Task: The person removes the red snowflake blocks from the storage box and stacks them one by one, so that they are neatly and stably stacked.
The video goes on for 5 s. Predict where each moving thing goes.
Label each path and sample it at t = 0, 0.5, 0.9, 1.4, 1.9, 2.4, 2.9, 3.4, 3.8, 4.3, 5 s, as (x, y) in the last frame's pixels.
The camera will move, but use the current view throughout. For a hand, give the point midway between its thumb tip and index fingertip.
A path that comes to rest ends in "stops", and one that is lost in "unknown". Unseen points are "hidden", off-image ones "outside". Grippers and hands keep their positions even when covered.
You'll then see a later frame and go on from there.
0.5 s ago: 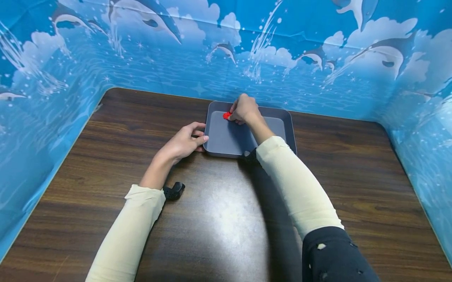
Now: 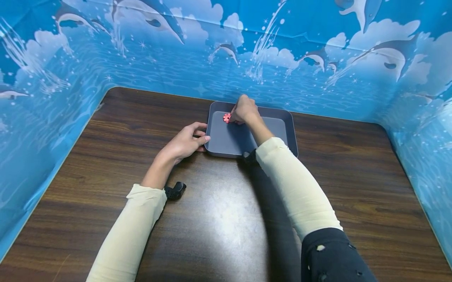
red snowflake block: (227, 118) (226, 118) (231, 114) (258, 114) (294, 116) (304, 132) stops
right hand: (226, 118) (224, 118) (229, 113) (255, 111) (291, 115) (302, 130) (302, 132) (302, 129) (292, 117) (254, 112) (226, 115)

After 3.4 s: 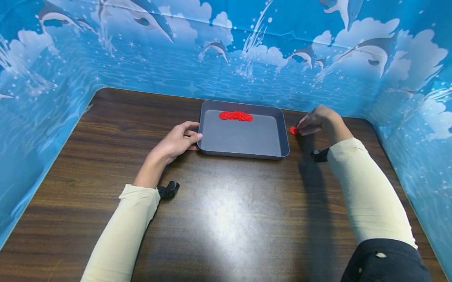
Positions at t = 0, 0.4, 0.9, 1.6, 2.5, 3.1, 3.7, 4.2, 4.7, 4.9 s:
red snowflake block: (224, 115) (224, 115) (224, 115) (224, 115) (221, 116) (228, 113) (260, 103) (294, 112) (295, 127) (293, 128)
right hand: (293, 125) (282, 114) (245, 110) (218, 114) (219, 117) (225, 111) (257, 101) (292, 111) (294, 126) (292, 127)

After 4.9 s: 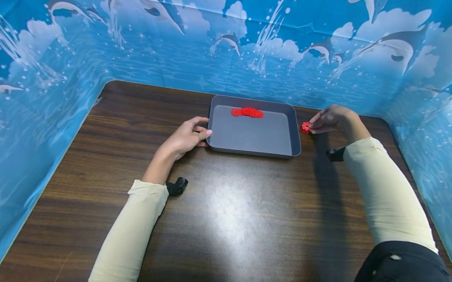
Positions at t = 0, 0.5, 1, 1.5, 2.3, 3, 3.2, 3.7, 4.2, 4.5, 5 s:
red snowflake block: (235, 113) (235, 113) (235, 113) (235, 113) (235, 113) (235, 113) (233, 114) (232, 116) (232, 115) (239, 111) (259, 108)
right hand: (305, 125) (305, 125) (305, 120) (292, 109) (244, 106) (229, 112) (229, 114) (230, 116) (229, 113) (236, 110) (256, 106)

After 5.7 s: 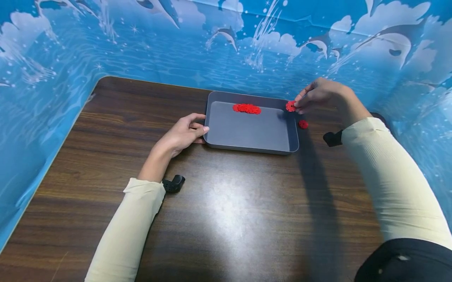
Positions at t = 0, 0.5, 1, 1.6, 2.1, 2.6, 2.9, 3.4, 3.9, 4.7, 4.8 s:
red snowflake block: (291, 106) (305, 118) (303, 122) stops
right hand: (290, 104) (304, 116) (301, 121) (303, 119) (294, 111) (270, 102) (252, 103) (238, 106) stops

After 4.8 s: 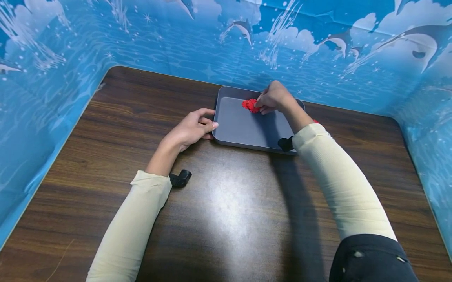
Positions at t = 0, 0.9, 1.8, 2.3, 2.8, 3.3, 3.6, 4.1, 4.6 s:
red snowflake block: (253, 103) (268, 100) (309, 104) (319, 117) (316, 122) stops
right hand: (250, 104) (265, 99) (307, 103) (318, 116) (315, 119) (316, 119) (316, 118) (306, 109) (286, 101)

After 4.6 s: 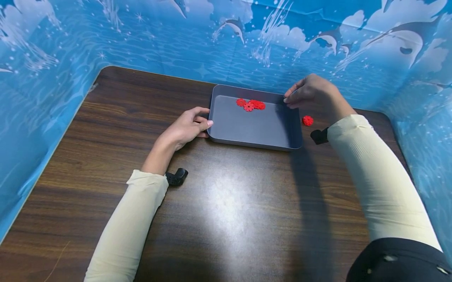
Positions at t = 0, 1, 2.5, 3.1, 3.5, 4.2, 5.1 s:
red snowflake block: (249, 107) (246, 107) (259, 105) (283, 103) (302, 103) (310, 117) (308, 119)
right hand: (279, 99) (242, 106) (255, 103) (278, 100) (298, 102) (309, 114) (307, 117)

